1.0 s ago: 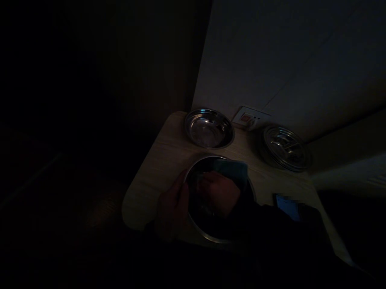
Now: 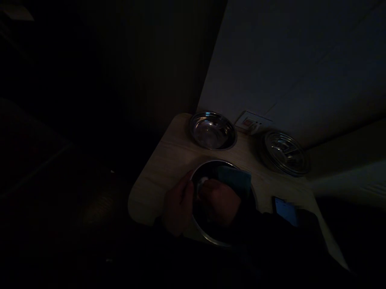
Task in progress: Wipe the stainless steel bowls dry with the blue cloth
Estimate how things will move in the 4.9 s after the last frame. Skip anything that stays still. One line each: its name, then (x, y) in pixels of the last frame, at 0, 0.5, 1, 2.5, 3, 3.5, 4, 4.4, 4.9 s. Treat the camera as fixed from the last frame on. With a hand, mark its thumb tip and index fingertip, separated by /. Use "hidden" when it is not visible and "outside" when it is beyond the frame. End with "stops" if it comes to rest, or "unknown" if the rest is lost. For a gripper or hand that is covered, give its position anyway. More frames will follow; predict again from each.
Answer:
blue cloth: (229, 182) (230, 182) (230, 181) (253, 189) (273, 193) (243, 194) (241, 190) (241, 191) (245, 189)
right hand: (200, 190)/(200, 192) (199, 189)/(198, 191) (200, 190)/(198, 191) (259, 177)/(252, 172) (267, 190)/(259, 183) (223, 202)/(218, 205) (212, 193)/(210, 197) (210, 194)/(208, 197) (205, 195)/(204, 199)

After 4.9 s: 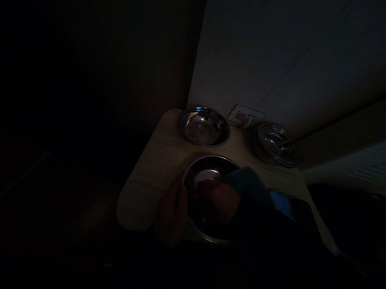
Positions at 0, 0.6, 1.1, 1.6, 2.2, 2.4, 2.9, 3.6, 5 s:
blue cloth: (240, 185) (237, 187) (234, 185) (235, 186) (235, 188) (233, 184) (230, 192) (227, 187) (225, 177)
large stainless steel bowl: (217, 199) (214, 197) (215, 197) (216, 198) (214, 197) (214, 196) (217, 199) (215, 194) (214, 190)
right hand: (199, 195)/(198, 198) (204, 198)/(199, 199) (207, 201)/(197, 184) (205, 203)/(198, 198) (194, 201)/(191, 199) (194, 197)/(190, 195) (190, 199)/(185, 203) (194, 198)/(190, 198) (193, 191)/(189, 192)

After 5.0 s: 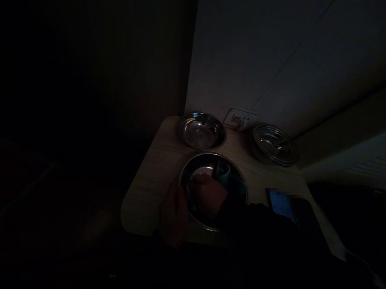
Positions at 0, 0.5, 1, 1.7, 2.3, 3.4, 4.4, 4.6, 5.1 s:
blue cloth: (224, 179) (231, 183) (226, 177) (227, 184) (229, 183) (228, 184) (224, 178) (223, 179) (227, 193)
large stainless steel bowl: (213, 192) (215, 196) (216, 195) (218, 200) stops
left hand: (180, 187)/(180, 175) (185, 192)/(178, 177) (187, 184)/(186, 172) (187, 184)/(188, 173) (187, 185)/(189, 173) (187, 185)/(189, 173) (186, 185)/(187, 174) (186, 185)/(188, 173) (183, 184)/(183, 174)
right hand: (194, 194)/(190, 195) (216, 207)/(210, 208) (205, 198)/(201, 196) (204, 203)/(201, 203) (206, 199)/(202, 196) (207, 193)/(202, 192) (200, 199)/(196, 199) (199, 196)/(194, 195) (195, 197)/(191, 199)

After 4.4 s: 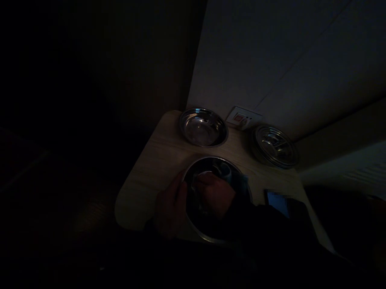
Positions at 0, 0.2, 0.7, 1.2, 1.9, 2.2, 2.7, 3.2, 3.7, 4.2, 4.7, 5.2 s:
blue cloth: (224, 177) (224, 178) (227, 193) (221, 174) (228, 182) (229, 187) (223, 191) (222, 193) (221, 190) (220, 180) stops
large stainless steel bowl: (217, 199) (217, 200) (216, 201) (214, 194) (210, 188) (212, 195) (213, 197) (214, 197) (214, 198) (213, 196) stops
left hand: (186, 183)/(187, 171) (186, 183)/(188, 171) (183, 182)/(183, 172) (183, 181)/(184, 170) (182, 183)/(176, 170) (180, 186)/(179, 183) (181, 176)/(181, 168) stops
right hand: (198, 198)/(194, 197) (198, 194)/(193, 193) (194, 195)/(190, 197) (194, 184)/(191, 185) (219, 191)/(212, 189) (217, 200)/(212, 200) (211, 204)/(206, 202) (209, 208)/(202, 201) (194, 204)/(194, 204) (193, 191)/(191, 193) (190, 186)/(187, 188) (191, 179)/(189, 178)

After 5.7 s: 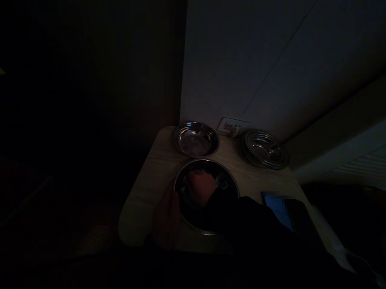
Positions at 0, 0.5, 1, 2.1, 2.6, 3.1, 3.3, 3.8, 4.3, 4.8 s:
blue cloth: (211, 184) (224, 194) (219, 188) (221, 198) (213, 188) (212, 188) (213, 198) (211, 189) (223, 194) (229, 193)
large stainless steel bowl: (207, 197) (210, 204) (212, 204) (213, 208) (211, 201) (211, 200) (211, 202) (209, 199) (210, 198) (213, 203)
left hand: (176, 191)/(176, 179) (179, 199)/(176, 186) (179, 191)/(181, 180) (180, 191)/(183, 181) (179, 191)/(181, 180) (179, 192)/(180, 180) (179, 192)/(180, 180) (177, 192)/(178, 180) (178, 194)/(177, 182) (180, 190)/(177, 183)
right hand: (189, 183)/(187, 182) (206, 213)/(205, 217) (192, 197)/(191, 199) (190, 203)/(189, 203) (195, 181)/(195, 182) (192, 187)/(191, 186) (190, 193)/(189, 190) (190, 189)/(190, 188) (199, 208)/(198, 209) (211, 210)/(208, 212)

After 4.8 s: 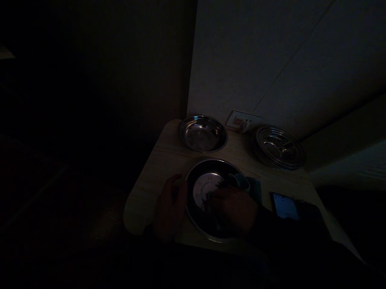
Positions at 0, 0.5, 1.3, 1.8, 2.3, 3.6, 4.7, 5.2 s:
blue cloth: (235, 190) (226, 182) (226, 185) (227, 187) (228, 192) (223, 184) (222, 186) (232, 198)
left hand: (184, 184)/(182, 177) (184, 184)/(186, 173) (186, 185)/(189, 175) stops
right hand: (215, 206)/(212, 208) (199, 190)/(195, 191) (201, 199)/(199, 200) (203, 203)/(202, 205) (205, 200)/(204, 200) (202, 191)/(201, 193) (199, 189)/(198, 189) (228, 180)/(223, 173)

